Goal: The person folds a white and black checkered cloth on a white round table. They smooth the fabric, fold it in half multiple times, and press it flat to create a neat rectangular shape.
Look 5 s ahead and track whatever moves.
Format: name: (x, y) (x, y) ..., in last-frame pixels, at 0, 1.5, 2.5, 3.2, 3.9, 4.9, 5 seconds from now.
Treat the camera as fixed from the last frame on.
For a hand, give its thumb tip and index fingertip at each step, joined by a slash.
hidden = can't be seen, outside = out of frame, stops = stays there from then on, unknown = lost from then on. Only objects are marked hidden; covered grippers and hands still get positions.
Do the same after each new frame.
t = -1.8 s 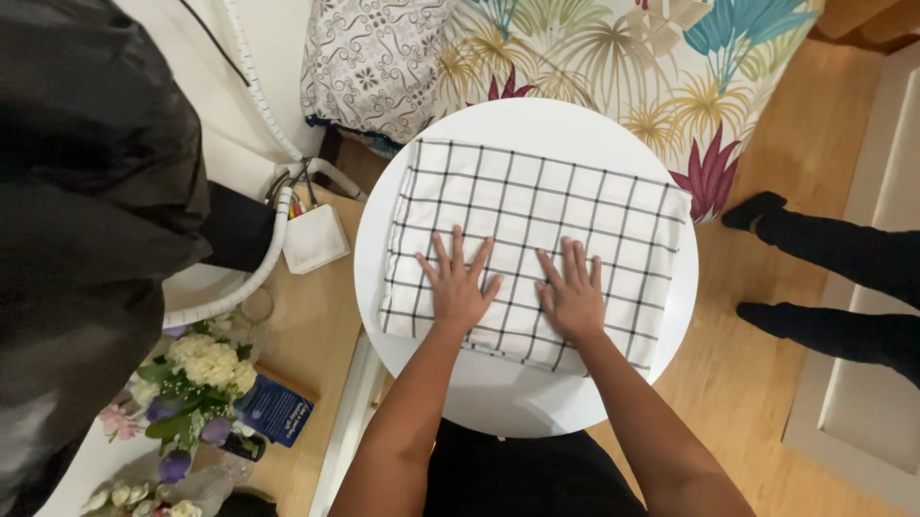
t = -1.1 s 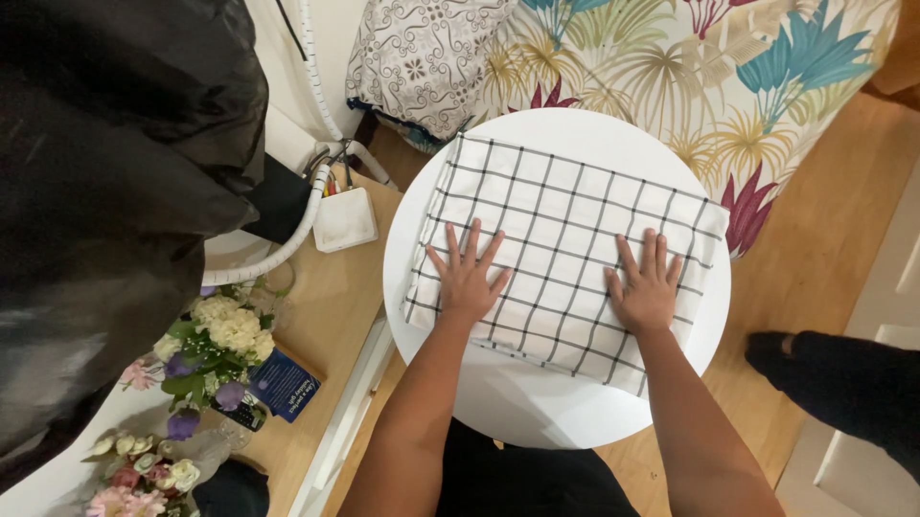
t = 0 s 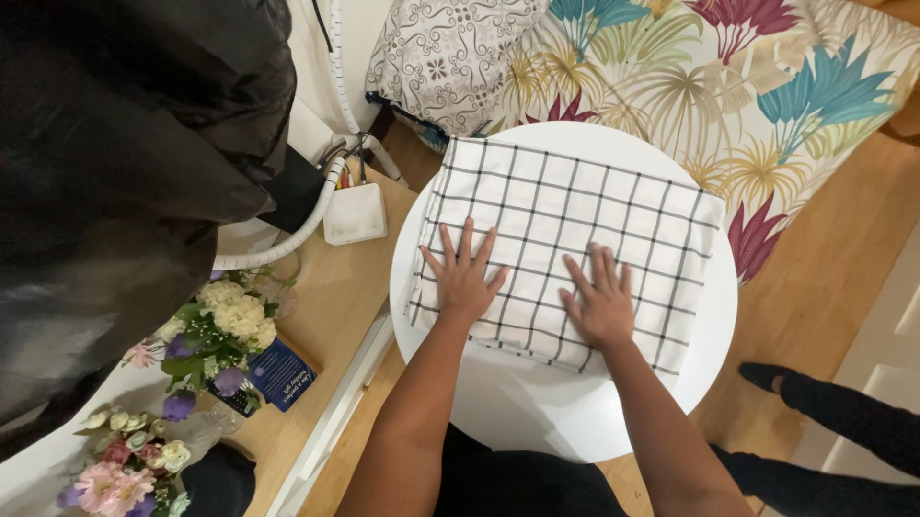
white and black checkered cloth: (565, 258) (565, 258) (565, 258) (565, 258) (546, 296) (527, 319) (528, 317)
left hand: (506, 271)/(493, 228) (531, 286)/(513, 247) (566, 330)/(551, 290) (511, 363)/(509, 326) (414, 359)/(419, 354) (411, 357)/(410, 346) (410, 357)/(407, 345)
right hand: (562, 290)/(567, 256) (684, 304)/(681, 272) (623, 344)/(628, 307) (662, 372)/(701, 342) (667, 369)/(664, 359) (644, 338)/(650, 329) (646, 343)/(651, 333)

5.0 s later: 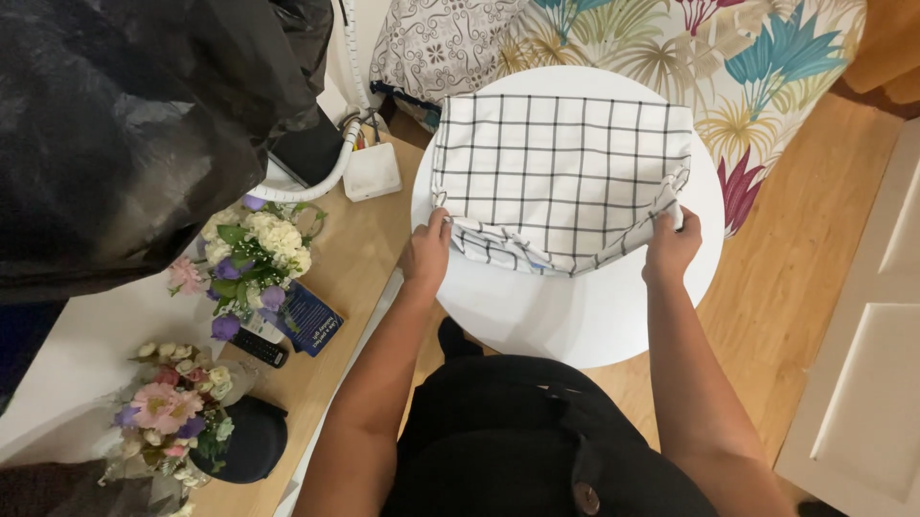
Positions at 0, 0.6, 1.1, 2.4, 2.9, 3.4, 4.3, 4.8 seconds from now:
white and black checkered cloth: (558, 181) (539, 165) (544, 167) (589, 80) (573, 190) (572, 196) (587, 210) (579, 223)
left hand: (447, 225)/(445, 213) (501, 227)/(502, 199) (531, 239)/(539, 205) (548, 67)/(543, 39) (566, 272)/(567, 256) (476, 195)/(468, 174) (495, 214)/(483, 206) (499, 236)/(481, 192)
right hand: (663, 211)/(668, 205) (544, 212)/(548, 188) (543, 237)/(544, 213) (671, 111)/(665, 77) (665, 240)/(672, 204) (587, 284)/(578, 256) (613, 291)/(615, 276) (613, 273)/(612, 269)

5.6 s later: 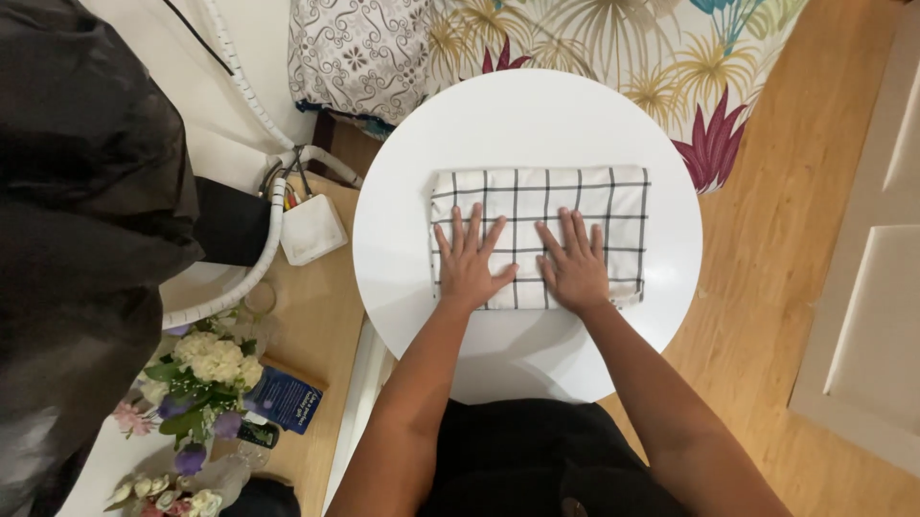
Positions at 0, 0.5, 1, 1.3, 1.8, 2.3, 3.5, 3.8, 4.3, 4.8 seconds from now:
white and black checkered cloth: (539, 237) (547, 240) (549, 242) (535, 241) (533, 245) (544, 259) (558, 286) (556, 284) (554, 280) (556, 265)
left hand: (517, 267)/(502, 218) (512, 237)/(502, 197) (513, 238)/(502, 197) (519, 281)/(523, 247) (484, 296)/(457, 255) (487, 315)/(468, 278) (467, 246)/(467, 250) (458, 236)/(460, 217) (466, 251)/(440, 216) (515, 313)/(489, 263)
right hand: (540, 259)/(541, 224) (525, 227)/(526, 189) (625, 227)/(650, 191) (522, 290)/(528, 252) (578, 300)/(587, 266) (492, 319)/(505, 267) (485, 347)/(479, 285) (483, 347)/(479, 286) (484, 344)/(480, 285) (516, 317)/(514, 281)

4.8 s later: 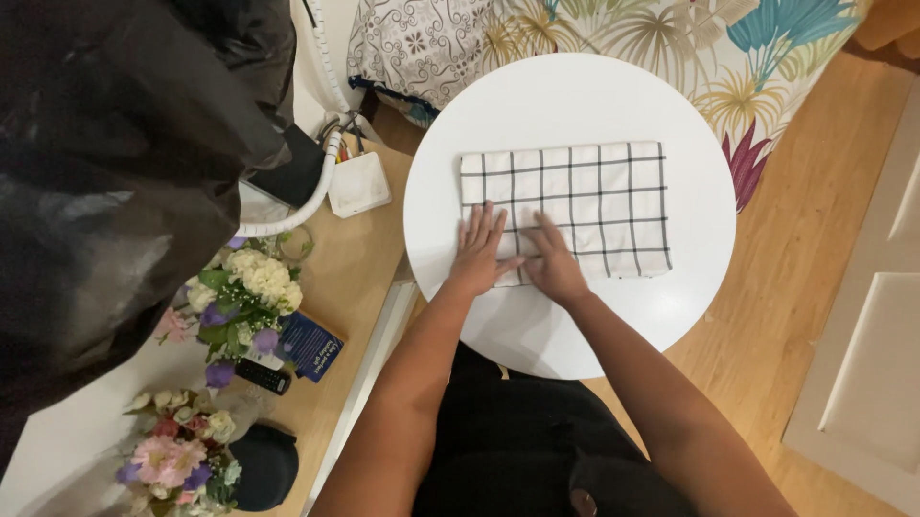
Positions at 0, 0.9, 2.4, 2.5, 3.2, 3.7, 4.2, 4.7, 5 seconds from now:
white and black checkered cloth: (565, 213) (574, 222) (615, 171) (611, 180) (600, 201) (597, 189) (617, 94) (580, 189) (582, 207)
left hand: (523, 257)/(502, 209) (554, 280)/(540, 235) (515, 203)/(512, 170) (539, 217)/(531, 201) (552, 222)/(523, 210) (551, 186)/(542, 196) (546, 133)/(545, 137) (529, 223)/(525, 236) (527, 234)/(514, 248)
right hand: (524, 259)/(525, 226) (593, 270)/(606, 236) (621, 200)/(626, 202) (621, 194)/(616, 168) (652, 192)/(659, 170) (650, 191)/(651, 198) (704, 129)/(694, 142) (650, 213)/(640, 225) (637, 234)/(642, 238)

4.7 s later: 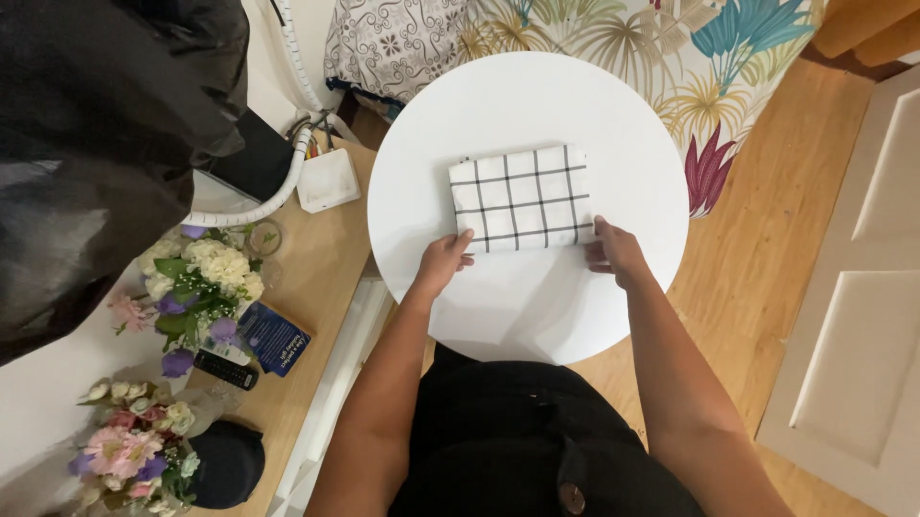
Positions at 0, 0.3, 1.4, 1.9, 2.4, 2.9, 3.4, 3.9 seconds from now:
white and black checkered cloth: (522, 200) (527, 217) (540, 194) (539, 202) (546, 200) (549, 152) (550, 108) (540, 85)
left hand: (472, 233)/(472, 246) (472, 244)/(462, 258) (507, 191)/(503, 177) (536, 210)/(536, 176) (530, 220)/(527, 185) (531, 202)/(532, 164) (532, 160)/(533, 121) (521, 187)/(520, 149)
right hand: (595, 223)/(588, 235) (585, 244)/(594, 248) (574, 188)/(588, 156) (537, 210)/(547, 169) (547, 221)/(559, 180) (550, 202)/(554, 166) (548, 157)/(552, 123) (566, 189)/(571, 145)

